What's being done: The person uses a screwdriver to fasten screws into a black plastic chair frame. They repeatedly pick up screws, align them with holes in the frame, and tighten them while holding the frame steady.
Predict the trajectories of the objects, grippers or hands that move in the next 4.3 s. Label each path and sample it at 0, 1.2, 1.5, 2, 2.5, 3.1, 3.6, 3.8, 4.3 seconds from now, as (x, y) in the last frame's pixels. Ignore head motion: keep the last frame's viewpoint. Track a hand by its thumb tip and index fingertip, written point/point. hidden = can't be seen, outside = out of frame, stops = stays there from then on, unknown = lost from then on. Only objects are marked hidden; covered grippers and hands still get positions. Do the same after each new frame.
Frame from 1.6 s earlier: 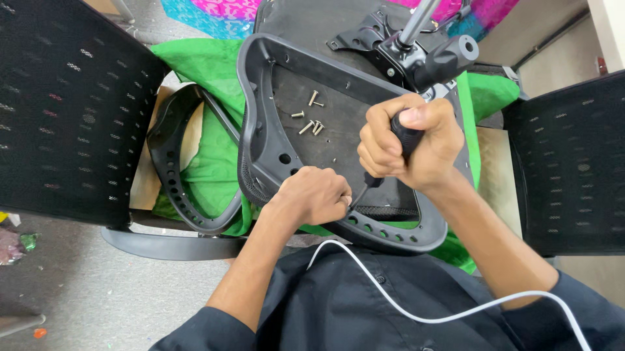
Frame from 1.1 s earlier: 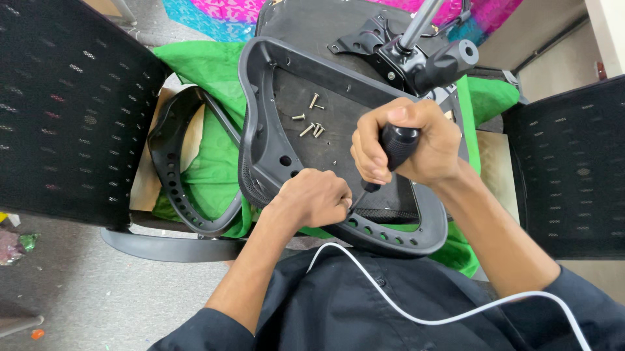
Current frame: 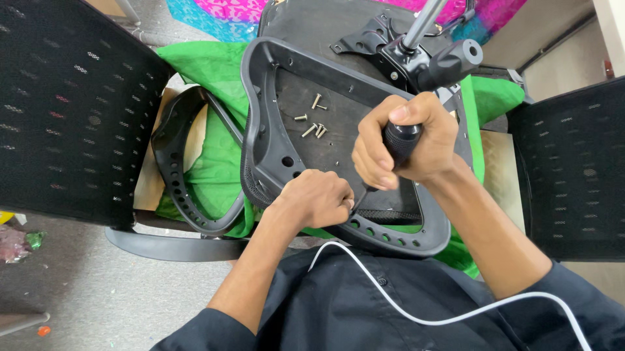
black-handled screwdriver: (393, 154) (397, 152) (387, 148) (395, 159) (396, 152) (386, 162) (385, 165) (372, 164) (387, 156)
right hand: (404, 116)/(397, 162) (415, 106)/(406, 152) (420, 96)/(380, 132) (412, 119)/(397, 169) (427, 102)/(391, 140) (389, 136)/(388, 165) (397, 120)/(381, 160) (387, 116)/(359, 161) (391, 116)/(391, 167)

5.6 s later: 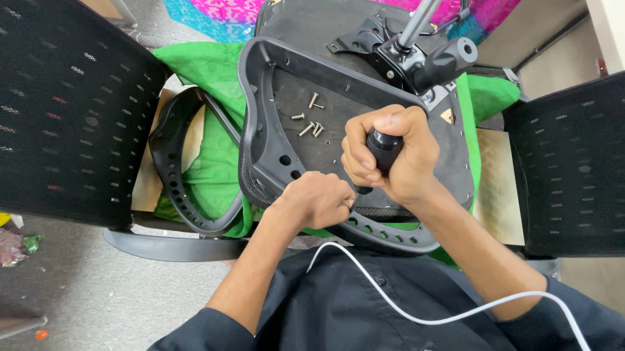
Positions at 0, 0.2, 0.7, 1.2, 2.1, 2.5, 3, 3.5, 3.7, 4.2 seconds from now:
black-handled screwdriver: (379, 158) (377, 157) (369, 165) (374, 157) (373, 159) (381, 163) (376, 154) (377, 172) (384, 164) (369, 155)
right hand: (387, 120)/(378, 164) (394, 115)/(370, 156) (380, 124)/(354, 156) (376, 122)/(372, 160) (394, 117)/(355, 146) (393, 126)/(378, 174) (403, 112)/(367, 140) (389, 149)/(358, 182) (402, 135)/(383, 176) (400, 115)/(360, 142)

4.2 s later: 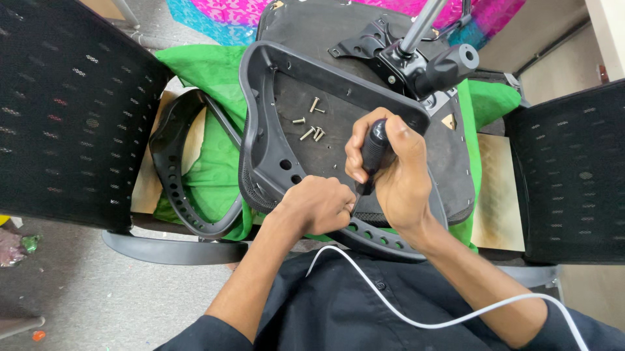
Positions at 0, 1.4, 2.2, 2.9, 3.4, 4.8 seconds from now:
black-handled screwdriver: (372, 159) (372, 165) (390, 161) (387, 163) (391, 165) (468, 143)
left hand: (341, 214)/(338, 215) (350, 197)/(335, 202) (360, 192)/(337, 190) (359, 191)/(337, 198) (357, 190)/(336, 196) (332, 137)/(329, 144)
right hand: (404, 120)/(362, 147) (384, 132)/(354, 151) (407, 126)/(398, 171) (434, 120)/(382, 155) (419, 137)/(379, 171) (558, 111)/(489, 130)

